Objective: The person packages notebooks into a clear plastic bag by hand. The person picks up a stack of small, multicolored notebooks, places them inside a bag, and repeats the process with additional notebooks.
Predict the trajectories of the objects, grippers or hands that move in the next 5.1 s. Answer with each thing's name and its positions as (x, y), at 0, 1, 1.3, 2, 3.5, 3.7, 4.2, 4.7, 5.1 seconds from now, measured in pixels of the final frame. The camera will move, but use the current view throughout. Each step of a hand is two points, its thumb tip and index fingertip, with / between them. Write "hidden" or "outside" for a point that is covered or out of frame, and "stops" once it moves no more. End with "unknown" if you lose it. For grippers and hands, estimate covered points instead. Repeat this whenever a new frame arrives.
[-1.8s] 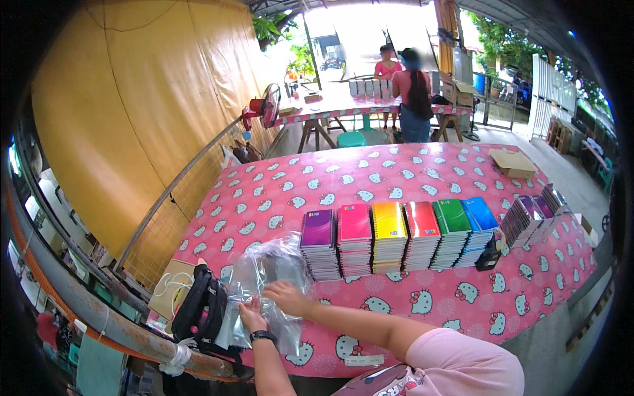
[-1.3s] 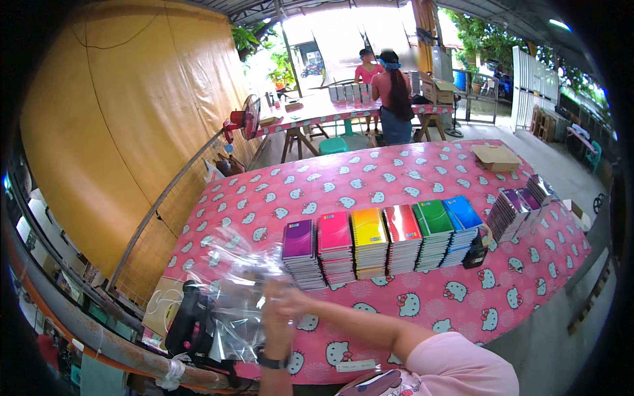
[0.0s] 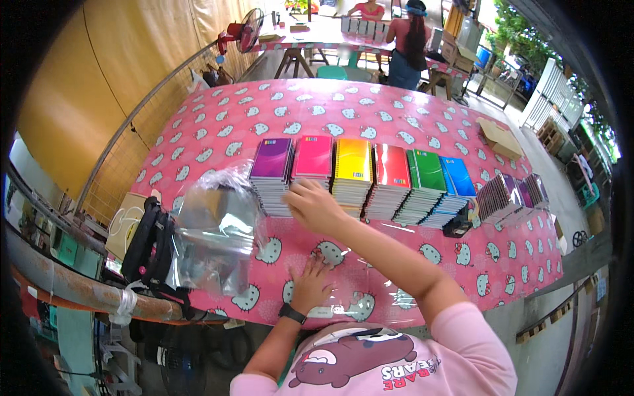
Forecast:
clear plastic bag: (357, 287) (381, 295) stops
purple spiral notebook: (271, 158) (329, 253) (347, 275) (329, 264) (340, 273) (337, 264) hidden hidden hidden
pink spiral notebook: (314, 156) (314, 156) (314, 156) (314, 156) (290, 169) (355, 281) (341, 278) stops
yellow spiral notebook: (353, 159) (353, 159) (353, 159) (353, 159) (353, 159) (353, 159) (346, 158) (359, 132) (343, 160)
yellow spiral notebook: hidden hidden hidden hidden hidden hidden hidden (349, 164) (356, 196)
left hand: (333, 287)/(329, 265) (328, 245)/(327, 242) (345, 267)/(346, 264) (323, 259)/(325, 251) (332, 266)/(333, 261) (338, 263)/(343, 257) (338, 273)/(338, 266) stops
right hand: (293, 211)/(286, 199) (290, 177)/(292, 153) (287, 182)/(285, 163) (314, 224)/(310, 207) (320, 155)/(318, 150) (359, 259)/(354, 256) (346, 176)/(345, 166) (376, 151)/(374, 137) (349, 184)/(347, 172)

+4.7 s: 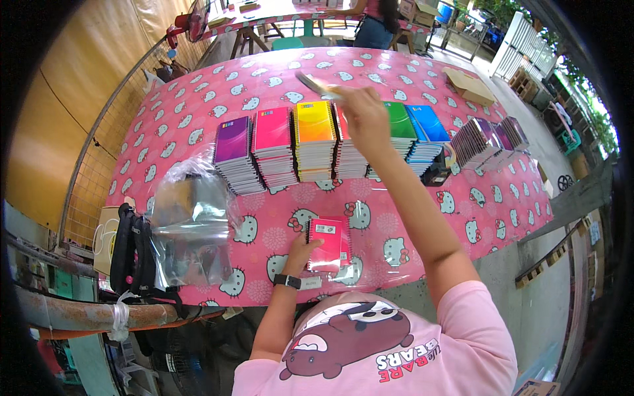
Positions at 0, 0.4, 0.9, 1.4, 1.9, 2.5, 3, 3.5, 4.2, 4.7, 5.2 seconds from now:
pink spiral notebook: (325, 245) (328, 243) (330, 248) (318, 260) (313, 259) (317, 263) (316, 264) (316, 265) hidden hidden hidden
yellow spiral notebook: (319, 87) (309, 122) (333, 189) (335, 225) (332, 231) (331, 228) (325, 211) (328, 212) (329, 209) hidden hidden
yellow spiral notebook: (314, 122) (327, 154) (341, 191) (341, 258) (343, 253) (345, 248) (345, 259) (349, 246) (349, 239) (355, 239) (341, 269)
red spiral notebook: (343, 121) (343, 121) (343, 121) (343, 121) (355, 122) (361, 119) (333, 238) (337, 240) (322, 239) (322, 250) (318, 231)
green spiral notebook: (399, 120) (399, 120) (399, 120) (399, 120) (399, 120) (399, 120) (399, 120) (401, 156) (332, 235) (338, 249) (343, 256)
blue spiral notebook: (427, 124) (427, 124) (427, 124) (427, 124) (427, 124) (427, 124) (427, 124) (427, 124) (428, 125) (333, 222) (330, 231)
left hand: (322, 241)/(320, 233) (326, 239)/(324, 232) (325, 239)/(325, 232) (328, 239)/(323, 230) (326, 241)/(322, 229) (327, 239)/(322, 227) (322, 231)/(313, 220) (320, 237)/(314, 223) (326, 238)/(309, 223) (314, 220)/(324, 222) (318, 232)/(309, 224)
right hand: (341, 105)/(336, 91) (320, 146)/(317, 134) (356, 172)/(348, 160) (340, 239)/(329, 230) (363, 150)/(363, 131) (368, 127)/(375, 118) (334, 249)/(322, 231) (422, 140)/(419, 130) (440, 126)/(461, 126) (362, 211)/(352, 208) (348, 229)/(351, 210)

